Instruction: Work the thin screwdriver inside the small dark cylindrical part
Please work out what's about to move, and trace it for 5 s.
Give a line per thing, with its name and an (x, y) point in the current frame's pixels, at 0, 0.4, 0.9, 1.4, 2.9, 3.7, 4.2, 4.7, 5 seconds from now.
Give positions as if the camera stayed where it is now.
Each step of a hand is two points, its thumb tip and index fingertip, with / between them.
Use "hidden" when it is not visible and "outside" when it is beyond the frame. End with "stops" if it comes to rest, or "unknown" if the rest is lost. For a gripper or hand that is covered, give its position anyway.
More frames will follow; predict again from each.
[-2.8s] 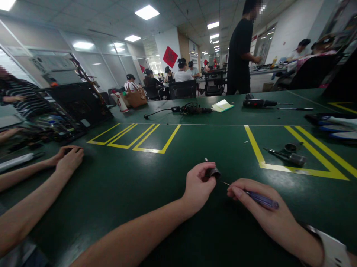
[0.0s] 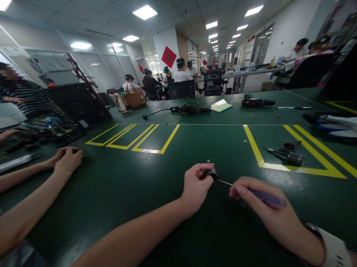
thin screwdriver with purple handle: (252, 192) (260, 179) (255, 184) (252, 188) (245, 199) (253, 195) (249, 191) (242, 204) (250, 189)
small dark cylindrical part with prongs: (211, 174) (211, 174) (212, 174) (214, 174) (215, 177) (211, 172) (208, 176) (212, 183) (213, 185)
left hand: (213, 177)/(214, 168) (213, 175)/(214, 167) (212, 175)/(213, 165) (215, 176)/(214, 167) (216, 176)/(218, 170) (215, 179)/(213, 168) (219, 181)/(212, 180) (217, 185)/(215, 187) (224, 190)/(217, 189)
right hand: (235, 185)/(232, 197) (238, 167)/(255, 189) (234, 174)/(250, 196) (235, 181)/(235, 195) (229, 193)/(229, 203) (240, 191)/(233, 198) (240, 187)/(231, 190) (233, 200)/(230, 207) (239, 183)/(235, 193)

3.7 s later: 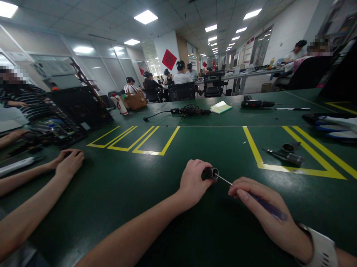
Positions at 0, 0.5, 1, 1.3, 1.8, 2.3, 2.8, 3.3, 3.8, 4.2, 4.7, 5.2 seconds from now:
thin screwdriver with purple handle: (251, 196) (247, 192) (240, 204) (248, 190) (247, 200) (248, 197) (248, 192) (244, 191) (246, 195) (246, 193) (240, 185) (230, 160)
small dark cylindrical part with prongs: (211, 174) (208, 178) (212, 184) (213, 186) (215, 190) (215, 187) (213, 186) (212, 186) (212, 186) (210, 184) (210, 181) (209, 164)
left hand: (214, 181)/(213, 169) (219, 182)/(212, 181) (217, 186)/(215, 188) (223, 191)/(216, 190) (224, 193)/(217, 191) (224, 193)/(217, 190) (224, 191)/(215, 190) (222, 190)/(214, 190) (220, 189)/(214, 189) (218, 187)/(213, 187) (219, 184)/(214, 185) (216, 167)/(212, 167)
right hand: (239, 192)/(231, 198) (239, 188)/(230, 191) (232, 201)/(229, 208) (237, 184)/(233, 194) (235, 196)/(233, 206) (236, 191)/(235, 202) (240, 186)/(234, 195) (238, 184)/(234, 192) (234, 189)/(230, 200) (236, 187)/(229, 194) (237, 176)/(231, 187) (216, 157)/(217, 161)

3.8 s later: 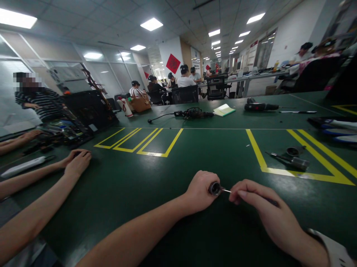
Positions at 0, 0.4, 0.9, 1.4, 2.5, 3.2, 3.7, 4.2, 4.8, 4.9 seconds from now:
thin screwdriver with purple handle: (248, 197) (248, 195) (242, 187) (232, 162) (233, 163) (233, 162) (234, 164) (234, 164) (233, 160) (233, 160)
small dark cylindrical part with prongs: (215, 188) (213, 186) (213, 183) (212, 167) (208, 163) (207, 163) (203, 159) (207, 162) (204, 159) (203, 157)
left hand: (223, 192)/(217, 191) (221, 189)/(216, 189) (221, 187)/(217, 187) (219, 169)/(214, 169) (218, 167)/(212, 166) (219, 166)/(211, 165) (212, 162)/(208, 161) (217, 167)/(215, 164) (215, 163)/(211, 161) (214, 161)/(209, 160)
right hand: (237, 191)/(232, 201) (238, 189)/(232, 196) (239, 178)/(234, 189) (219, 159)/(219, 164) (229, 156)/(226, 166) (231, 154)/(228, 161) (232, 153)/(232, 163) (228, 154)/(227, 163) (235, 151)/(234, 158) (229, 154)/(227, 159)

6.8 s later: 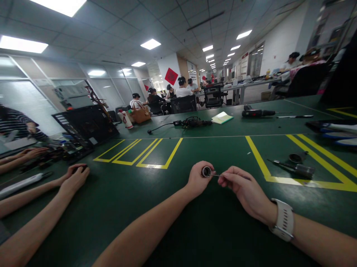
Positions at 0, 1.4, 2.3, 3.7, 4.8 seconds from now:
thin screwdriver with purple handle: (232, 177) (230, 178) (233, 174) (239, 169) (235, 176)
left hand: (215, 174)/(214, 172) (214, 173)/(211, 173) (213, 172)/(210, 173) (209, 167)/(214, 172) (208, 160)/(213, 175)
right hand: (223, 173)/(224, 177) (222, 174)/(221, 176) (228, 168)/(228, 174) (231, 162)/(230, 169) (225, 169)/(225, 181)

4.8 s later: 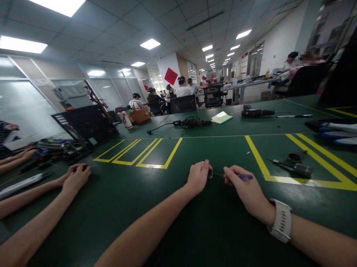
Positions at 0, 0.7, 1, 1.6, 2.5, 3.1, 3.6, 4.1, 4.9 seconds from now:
thin screwdriver with purple handle: (234, 176) (233, 177) (231, 179) (235, 174) (248, 154) (298, 140) (287, 145) (242, 171) (240, 227)
small dark cylindrical part with prongs: (210, 172) (210, 173) (211, 175) (210, 173) (213, 175) (275, 187) (286, 190) (302, 195) (302, 195)
small dark cylindrical part with prongs: (294, 158) (294, 158) (294, 158) (294, 158) (294, 158) (294, 158) (282, 153) (230, 179) (225, 214)
left hand: (207, 160)/(212, 174) (207, 163)/(213, 174) (210, 165)/(214, 175) (213, 168)/(213, 172) (221, 178)/(221, 177) (298, 203)/(293, 197) (348, 227)/(336, 198) (238, 198)/(236, 202) (226, 232)/(235, 227)
right hand: (224, 169)/(225, 181) (224, 169)/(223, 180) (220, 173)/(222, 184) (226, 169)/(227, 178) (234, 147)/(234, 143) (290, 145)/(287, 142) (276, 146)/(271, 145) (231, 179)/(231, 174) (240, 237)/(224, 236)

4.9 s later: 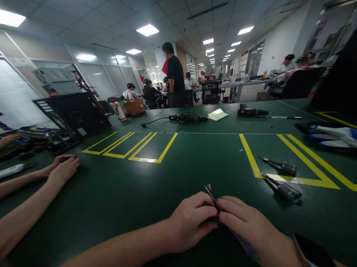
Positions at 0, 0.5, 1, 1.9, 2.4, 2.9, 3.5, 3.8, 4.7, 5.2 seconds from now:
thin screwdriver with purple handle: (229, 221) (250, 197) (239, 203) (241, 226) (238, 229) (236, 229) (236, 229) (237, 231) (239, 210) (237, 238)
small dark cylindrical part with prongs: (216, 210) (209, 197) (206, 189) (207, 192) stops
left hand: (216, 226)/(224, 221) (209, 207)/(211, 193) (205, 191)/(205, 177) (210, 200)/(208, 183) (210, 201)/(207, 186) (210, 202)/(207, 189) (210, 199)/(208, 190) (209, 200)/(208, 191) (208, 199)/(210, 186) (210, 196)/(209, 183)
right hand: (228, 231)/(213, 230) (239, 198)/(230, 195) (225, 195)/(227, 213) (228, 223)/(219, 221) (228, 222)/(220, 227) (227, 226)/(220, 232) (227, 226)/(217, 227) (228, 228)/(215, 227) (225, 199)/(231, 222) (232, 238)/(232, 255)

